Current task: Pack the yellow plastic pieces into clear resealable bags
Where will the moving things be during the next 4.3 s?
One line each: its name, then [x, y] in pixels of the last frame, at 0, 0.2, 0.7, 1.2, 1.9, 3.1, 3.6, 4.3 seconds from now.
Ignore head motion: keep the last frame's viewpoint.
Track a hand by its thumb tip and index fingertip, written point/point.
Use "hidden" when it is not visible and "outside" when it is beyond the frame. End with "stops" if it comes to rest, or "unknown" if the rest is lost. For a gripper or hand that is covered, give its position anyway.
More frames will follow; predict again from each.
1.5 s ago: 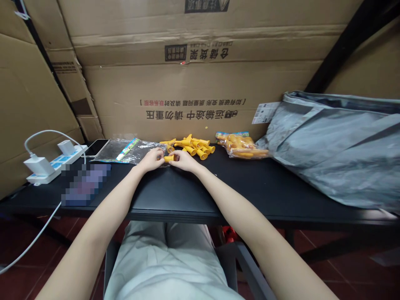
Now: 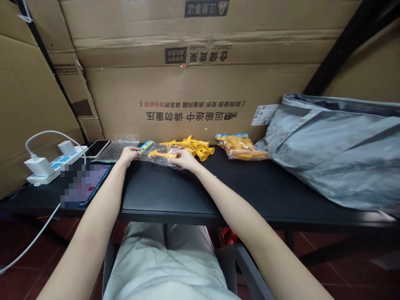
clear plastic bag with colorful header: [159, 155] [161, 158] [161, 158] [162, 159] [160, 160] [147, 156] stops
yellow plastic horn-shaped piece: [162, 155] [161, 160] [160, 159] [155, 164] [153, 164] [141, 160] stops
left hand: [142, 154]/[142, 150] [146, 155]/[146, 151] [148, 155]/[148, 153] [141, 160]/[145, 155] [145, 157]/[144, 153] [136, 151]/[130, 143] [139, 152]/[134, 146] [141, 153]/[138, 147]
right hand: [168, 160]/[169, 158] [168, 164]/[169, 163] [164, 164]/[169, 164] [163, 170]/[162, 166] [163, 171]/[161, 163] [178, 154]/[172, 150] [163, 155]/[165, 149] [182, 143]/[184, 142]

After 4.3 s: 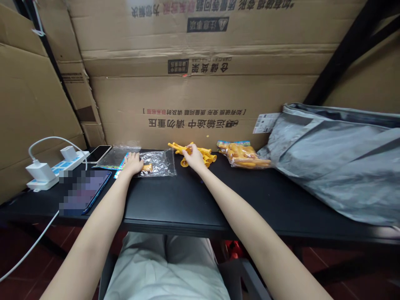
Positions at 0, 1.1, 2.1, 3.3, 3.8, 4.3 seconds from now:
yellow plastic horn-shaped piece: [180, 149] [163, 166] [157, 165] stops
left hand: [142, 159]/[139, 153] [150, 162]/[149, 157] [145, 152]/[149, 155] [150, 153]/[153, 159] [151, 155]/[152, 160] [154, 162]/[156, 161]
right hand: [183, 150]/[186, 149] [169, 171]/[167, 165] [166, 172]/[163, 165] [160, 175]/[159, 167] [160, 180]/[155, 177] [178, 162]/[172, 165]

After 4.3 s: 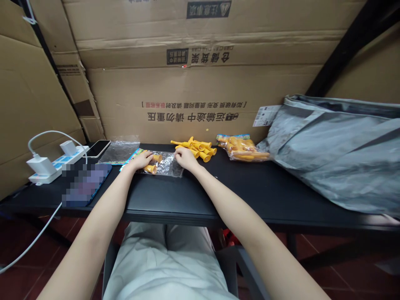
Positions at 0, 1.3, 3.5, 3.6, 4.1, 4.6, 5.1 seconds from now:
yellow plastic horn-shaped piece: hidden [196, 136] [171, 159] [170, 159] [171, 158] [164, 155] [161, 153]
right hand: [178, 155]/[172, 159] [189, 136]/[194, 128] [168, 160]/[170, 160] [169, 159]/[170, 160] [179, 161]/[179, 163] [170, 159]/[169, 156] [174, 160]/[168, 157]

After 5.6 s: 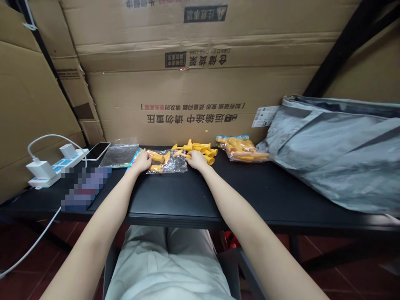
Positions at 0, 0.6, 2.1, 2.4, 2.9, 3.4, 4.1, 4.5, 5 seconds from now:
yellow plastic horn-shaped piece: hidden [197, 142] [166, 161] [163, 158] [160, 163] [156, 163] stops
left hand: [149, 159]/[151, 160] [149, 159]/[151, 160] [157, 152]/[154, 159] [161, 159]/[155, 158] [156, 150]/[156, 155] [147, 150]/[149, 152] [147, 156]/[150, 152] stops
right hand: [186, 158]/[186, 157] [189, 143]/[196, 139] [169, 164]/[166, 159] [172, 162]/[167, 160] [174, 161]/[171, 159] [174, 165]/[172, 163] [201, 148]/[198, 145] [202, 156]/[201, 149] [201, 150]/[201, 143]

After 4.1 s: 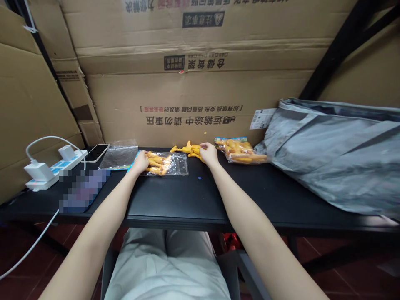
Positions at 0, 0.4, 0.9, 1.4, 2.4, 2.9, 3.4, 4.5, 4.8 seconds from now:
pair of yellow plastic horn-shaped pieces: hidden [202, 153] [200, 153] [195, 145] [194, 169] [180, 159] [168, 161] [161, 162] [159, 163]
left hand: [146, 158]/[149, 154] [145, 158]/[148, 153] [145, 158]/[149, 153] [146, 158]/[149, 153] [146, 157]/[149, 154] [146, 156]/[148, 153] [146, 153]/[148, 153] [148, 147]/[148, 152] [148, 148]/[148, 152]
right hand: [200, 149]/[197, 146] [200, 158]/[200, 151] [200, 152]/[200, 145] [190, 143]/[196, 135] [194, 174]/[194, 169] [182, 161]/[181, 161] [169, 165]/[170, 164] [171, 164]/[171, 159] [168, 165]/[170, 161]

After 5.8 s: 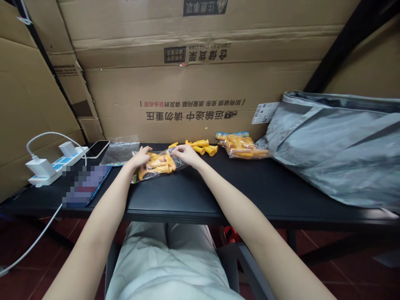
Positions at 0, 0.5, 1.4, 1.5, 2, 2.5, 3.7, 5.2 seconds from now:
clear plastic bag with colorful header: [157, 164] [164, 167] [162, 171] [162, 172] [166, 173] [166, 174] [168, 173] [169, 181]
left hand: [149, 157]/[154, 151] [149, 154]/[151, 155] [154, 152]/[154, 153] [156, 152]/[155, 152] [157, 154]/[154, 155] [153, 156]/[153, 153] [147, 158]/[153, 160] [159, 156]/[164, 159]
right hand: [173, 152]/[173, 156] [185, 149]/[189, 153] [182, 149]/[182, 150] [181, 150]/[182, 150] [181, 152]/[180, 152] [181, 157]/[179, 153] [186, 160]/[184, 160] [171, 162]/[175, 166]

